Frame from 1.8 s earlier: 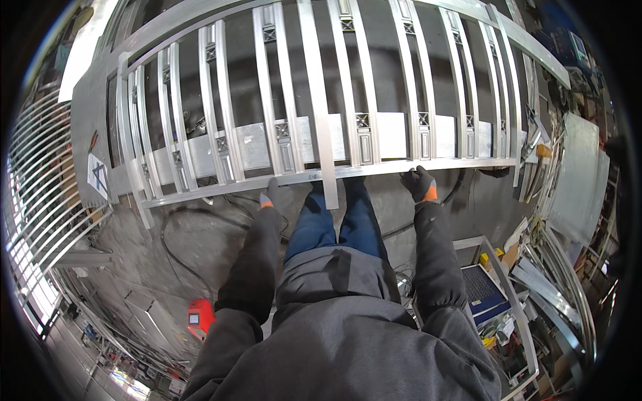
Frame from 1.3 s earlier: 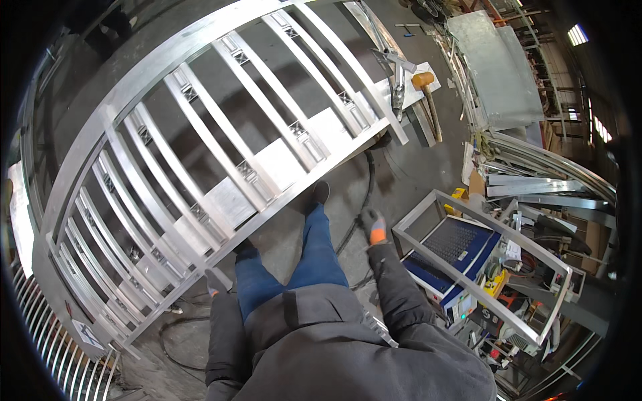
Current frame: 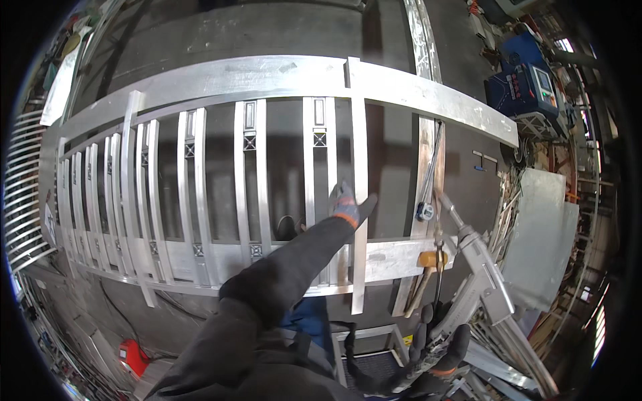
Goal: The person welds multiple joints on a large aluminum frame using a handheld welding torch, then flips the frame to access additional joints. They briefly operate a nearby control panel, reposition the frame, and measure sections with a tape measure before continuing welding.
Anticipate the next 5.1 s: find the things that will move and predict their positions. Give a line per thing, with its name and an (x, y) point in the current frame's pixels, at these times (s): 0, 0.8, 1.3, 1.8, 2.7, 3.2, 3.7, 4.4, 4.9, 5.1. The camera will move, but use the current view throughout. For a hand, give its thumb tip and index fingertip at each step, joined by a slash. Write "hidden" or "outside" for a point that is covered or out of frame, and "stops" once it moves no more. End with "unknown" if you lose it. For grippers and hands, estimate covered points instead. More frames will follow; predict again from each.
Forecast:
silver handheld laser welding torch: (481, 273) (394, 102) (394, 107) (390, 105) (388, 107) (390, 112) (422, 226) (382, 326) stops
left hand: (370, 200)/(340, 182) (373, 171)/(370, 173) (381, 188)/(370, 186) (379, 182)/(365, 177) (378, 178)/(360, 175) (375, 177)/(360, 171) (368, 165)/(359, 161) (261, 267)/(253, 249) stops
right hand: (468, 321)/(445, 300) (409, 127)/(379, 151) (405, 132)/(388, 141) (401, 130)/(383, 144) (399, 131)/(382, 148) (403, 139)/(386, 156) (421, 264)/(407, 250) (384, 350)/(363, 348) stops

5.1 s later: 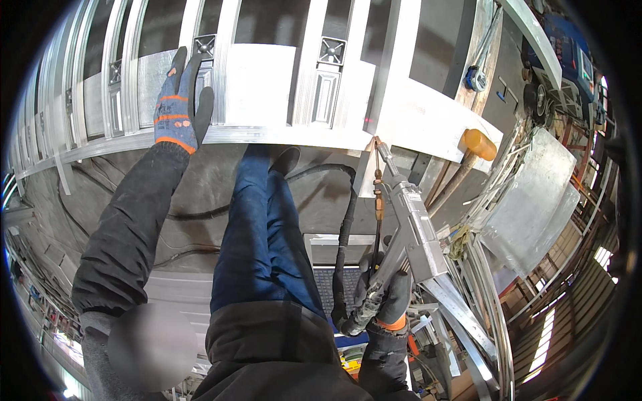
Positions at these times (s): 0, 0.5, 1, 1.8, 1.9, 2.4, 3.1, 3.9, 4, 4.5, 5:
silver handheld laser welding torch: (412, 227) (408, 228) (406, 230) (402, 240) (401, 241) (351, 232) (62, 216) (70, 233) (71, 229) (65, 222) (76, 226)
left hand: (203, 87)/(198, 55) (203, 87)/(200, 53) (206, 87)/(200, 54) (208, 85)/(202, 53) (207, 85)/(201, 53) (219, 92)/(204, 64) (69, 172)/(65, 171) (89, 184)/(98, 178) (100, 204)/(102, 194) (109, 225)/(110, 220) (121, 226)/(124, 222)
right hand: (406, 277)/(368, 262) (382, 283)/(370, 270) (385, 278)/(373, 264) (384, 284)/(369, 277) (389, 288)/(366, 278) (338, 291)/(311, 271) (60, 271)/(79, 252) (61, 261)/(75, 244) (61, 257)/(76, 242) (56, 252)/(70, 239) (70, 260)/(73, 252)

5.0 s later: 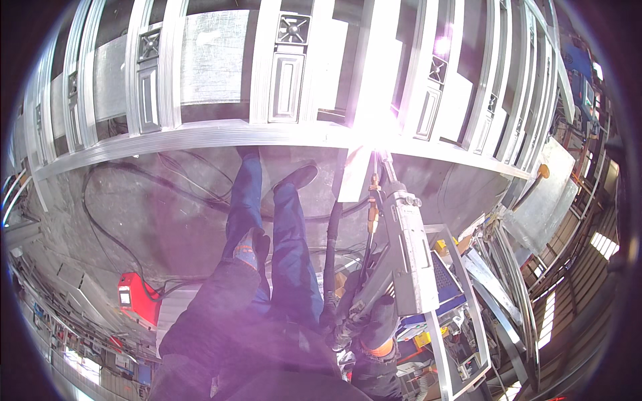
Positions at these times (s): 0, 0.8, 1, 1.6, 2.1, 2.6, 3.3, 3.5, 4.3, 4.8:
silver handheld laser welding torch: (408, 247) (404, 253) (404, 255) (424, 270) (416, 246) (412, 245) (409, 248) (407, 249) (404, 280) (432, 292)
left hand: (262, 240)/(261, 234) (261, 236)/(261, 231) (261, 236)/(262, 231) (266, 239)/(262, 236) (269, 236)/(266, 231) (267, 236)/(268, 231) (264, 236)/(264, 233) (262, 235)/(263, 234) (266, 236)/(263, 233) (225, 223)/(226, 222)
right hand: (368, 303)/(360, 291) (385, 305)/(356, 295) (383, 307)/(357, 296) (412, 326)/(359, 310) (406, 304)/(362, 280) (398, 302)/(364, 281) (362, 313)/(362, 309) (361, 318)/(364, 307) (389, 331)/(352, 307) (411, 336)/(396, 318)

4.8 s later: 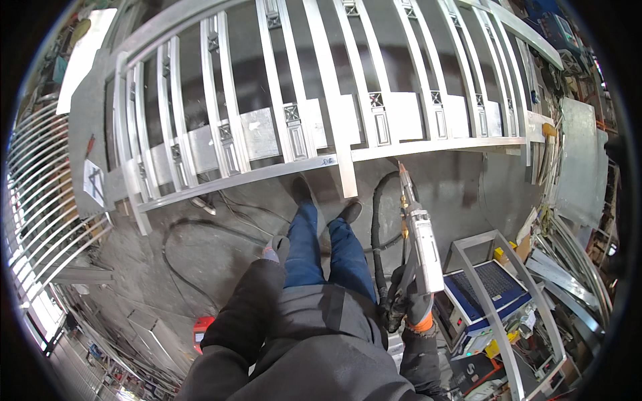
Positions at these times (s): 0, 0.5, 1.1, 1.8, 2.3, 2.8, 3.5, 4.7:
silver handheld laser welding torch: (422, 246) (463, 215) outside outside outside outside outside outside
left hand: (285, 240)/(285, 241) (264, 236)/(261, 233) (360, 58)/(360, 47) (365, 50)/(369, 41) (365, 49)/(369, 41) (364, 46)/(367, 37) (365, 48)/(368, 39) (359, 38)/(357, 25)
right hand: (411, 283)/(403, 276) (448, 256)/(438, 236) outside outside outside outside/(349, 6) outside/(342, 1) outside/(338, 4)

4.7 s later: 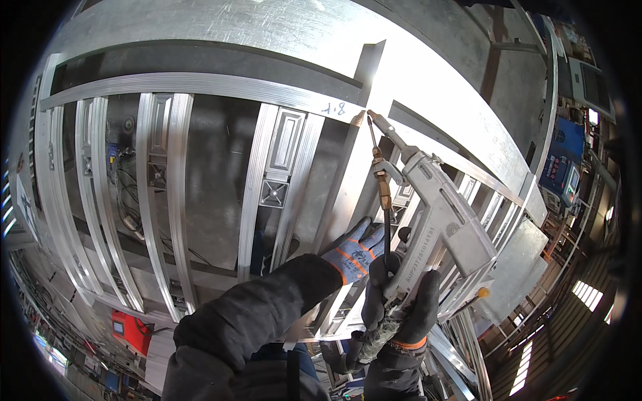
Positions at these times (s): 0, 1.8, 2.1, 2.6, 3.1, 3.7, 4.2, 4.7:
silver handheld laser welding torch: (443, 209) (430, 224) (453, 240) (450, 229) (453, 217) (451, 217) (444, 225) (447, 261)
left hand: (374, 253)/(387, 232) (363, 232)/(384, 222) (370, 259)/(383, 242) (370, 258)/(383, 241) (370, 257)/(384, 240) (371, 258)/(384, 241) (369, 256)/(380, 241) (368, 253)/(378, 239)
right hand: (439, 272)/(390, 263) (399, 294)/(376, 286) (438, 302)/(396, 283) (440, 291)/(395, 274) (442, 282)/(398, 267) (443, 279)/(397, 266) (431, 287)/(394, 273) (428, 322)/(403, 298)

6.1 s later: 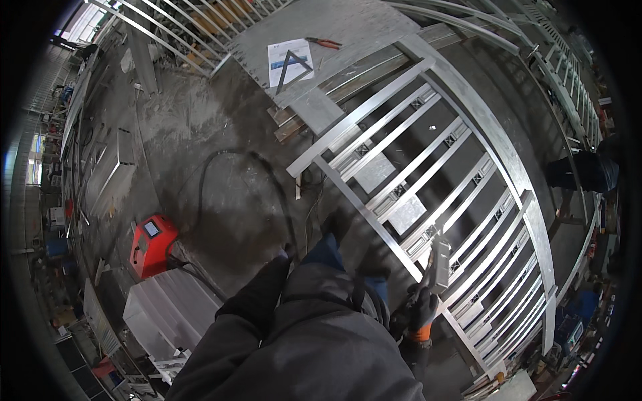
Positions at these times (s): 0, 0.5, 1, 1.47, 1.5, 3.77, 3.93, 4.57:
silver handheld laser welding torch: (438, 263) (401, 207) (374, 173) (311, 198) (311, 198) (302, 252) (301, 248) (294, 216)
left hand: (289, 245)/(287, 249) (290, 210)/(289, 203) (281, 151)/(282, 144) (336, 104)/(341, 99) (334, 104)/(340, 99) unknown
right hand: (419, 291)/(416, 290) (393, 234)/(388, 232) (355, 190)/(344, 194) (289, 200)/(276, 204) (288, 201)/(274, 203) (259, 265)/(241, 254) (259, 259)/(240, 248) (268, 218)/(253, 217)

